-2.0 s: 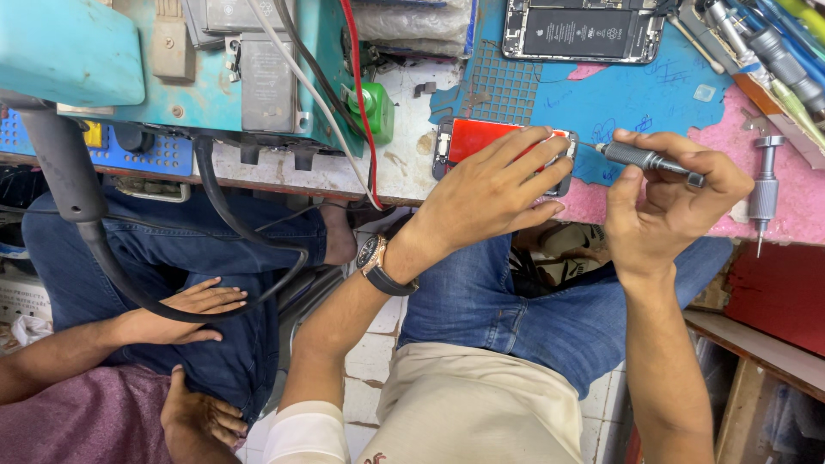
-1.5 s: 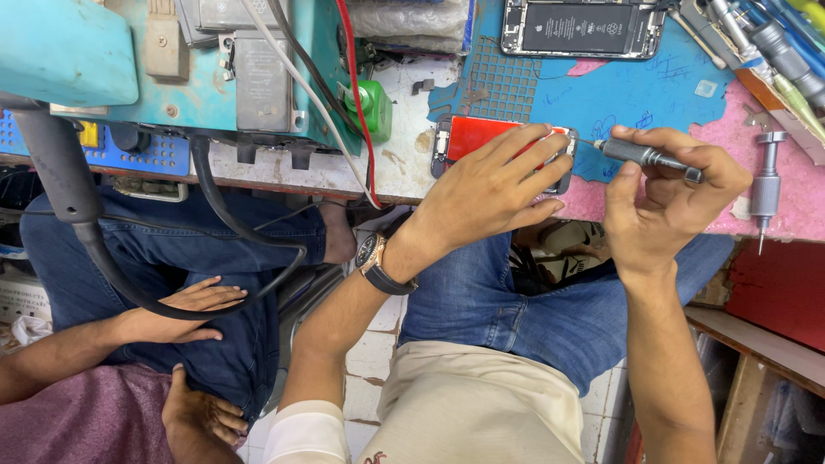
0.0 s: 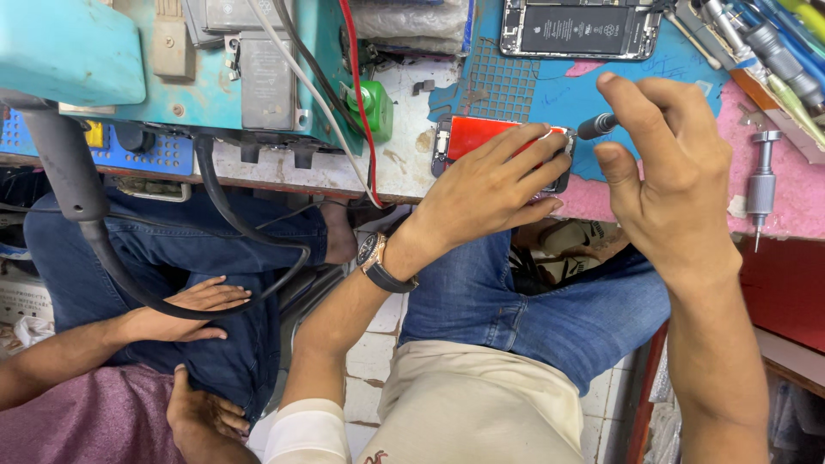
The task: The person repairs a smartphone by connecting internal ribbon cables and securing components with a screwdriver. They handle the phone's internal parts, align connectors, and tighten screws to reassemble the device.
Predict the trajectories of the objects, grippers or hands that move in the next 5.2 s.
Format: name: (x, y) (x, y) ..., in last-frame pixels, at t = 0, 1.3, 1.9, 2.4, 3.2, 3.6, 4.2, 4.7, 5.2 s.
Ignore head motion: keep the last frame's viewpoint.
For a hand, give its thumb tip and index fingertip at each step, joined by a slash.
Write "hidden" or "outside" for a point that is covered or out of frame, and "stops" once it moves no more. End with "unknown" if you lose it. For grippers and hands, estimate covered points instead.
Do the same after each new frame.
gray precision screwdriver: (602, 124) (602, 118) (685, 136) (664, 138) (674, 148) (647, 152) stops
right hand: (591, 138)/(616, 85) (588, 135)/(608, 78) (653, 150)/(760, 126) (632, 139)/(711, 121) (640, 163)/(742, 121) (619, 166)/(699, 124) (619, 167)/(701, 128) (615, 168)/(699, 127) (620, 170)/(709, 126)

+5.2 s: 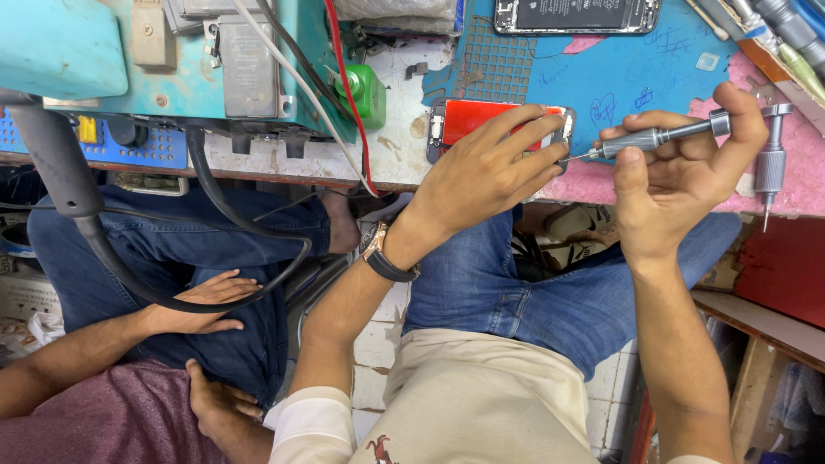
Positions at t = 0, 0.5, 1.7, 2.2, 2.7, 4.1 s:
gray precision screwdriver: (656, 135) (676, 119) (602, 131) (605, 121) (604, 122) (675, 111)
right hand: (625, 152)/(720, 103) (637, 146)/(740, 104) (597, 140)/(628, 111) (611, 137)/(631, 96) (602, 130)/(629, 99) (643, 127)/(736, 108)

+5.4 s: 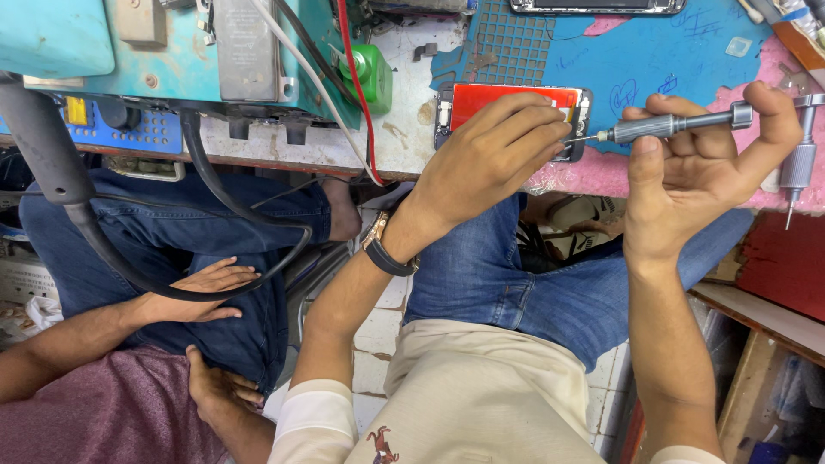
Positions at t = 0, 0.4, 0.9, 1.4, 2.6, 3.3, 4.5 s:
gray precision screwdriver: (669, 125) (670, 126) (693, 136) (646, 130) (619, 121) (616, 123) hidden
phone screen assembly with red backing: (512, 121) (513, 122) (513, 124) (510, 125) (510, 121) (509, 120) (527, 132)
left hand: (557, 152)/(565, 126) (551, 153)/(565, 129) (558, 155)/(563, 130) (559, 156)/(561, 130) (567, 170)/(560, 131) (565, 178)/(557, 131) (488, 151)/(491, 83)
right hand: (638, 148)/(743, 111) (637, 151)/(743, 114) (654, 144)/(786, 129) (618, 135)/(707, 123) (623, 150)/(662, 109) (619, 147)/(651, 116) outside

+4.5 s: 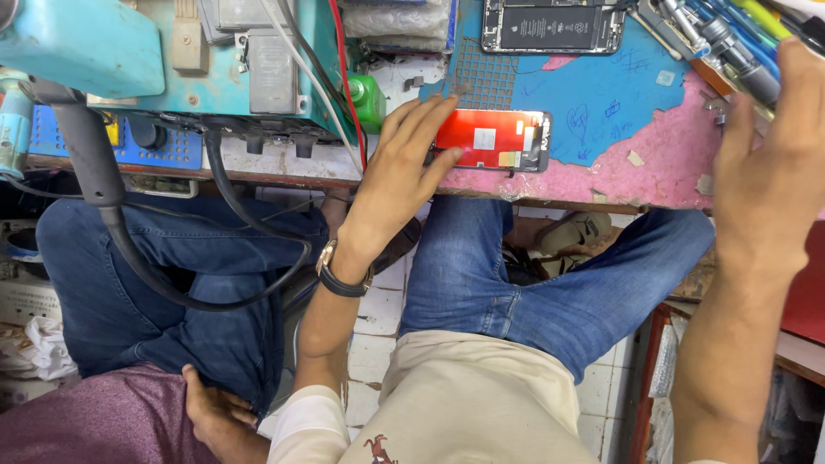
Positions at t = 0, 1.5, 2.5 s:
phone screen assembly with red backing: (485, 138) (776, 84) (758, 92)
open phone body with battery: (553, 24) (552, 25) (526, 131)
left hand: (454, 156)/(451, 98) (535, 60)/(564, 18) (502, 166)/(527, 138)
right hand: (730, 114)/(771, 60) (736, 144)/(769, 156) (722, 140)/(755, 155)

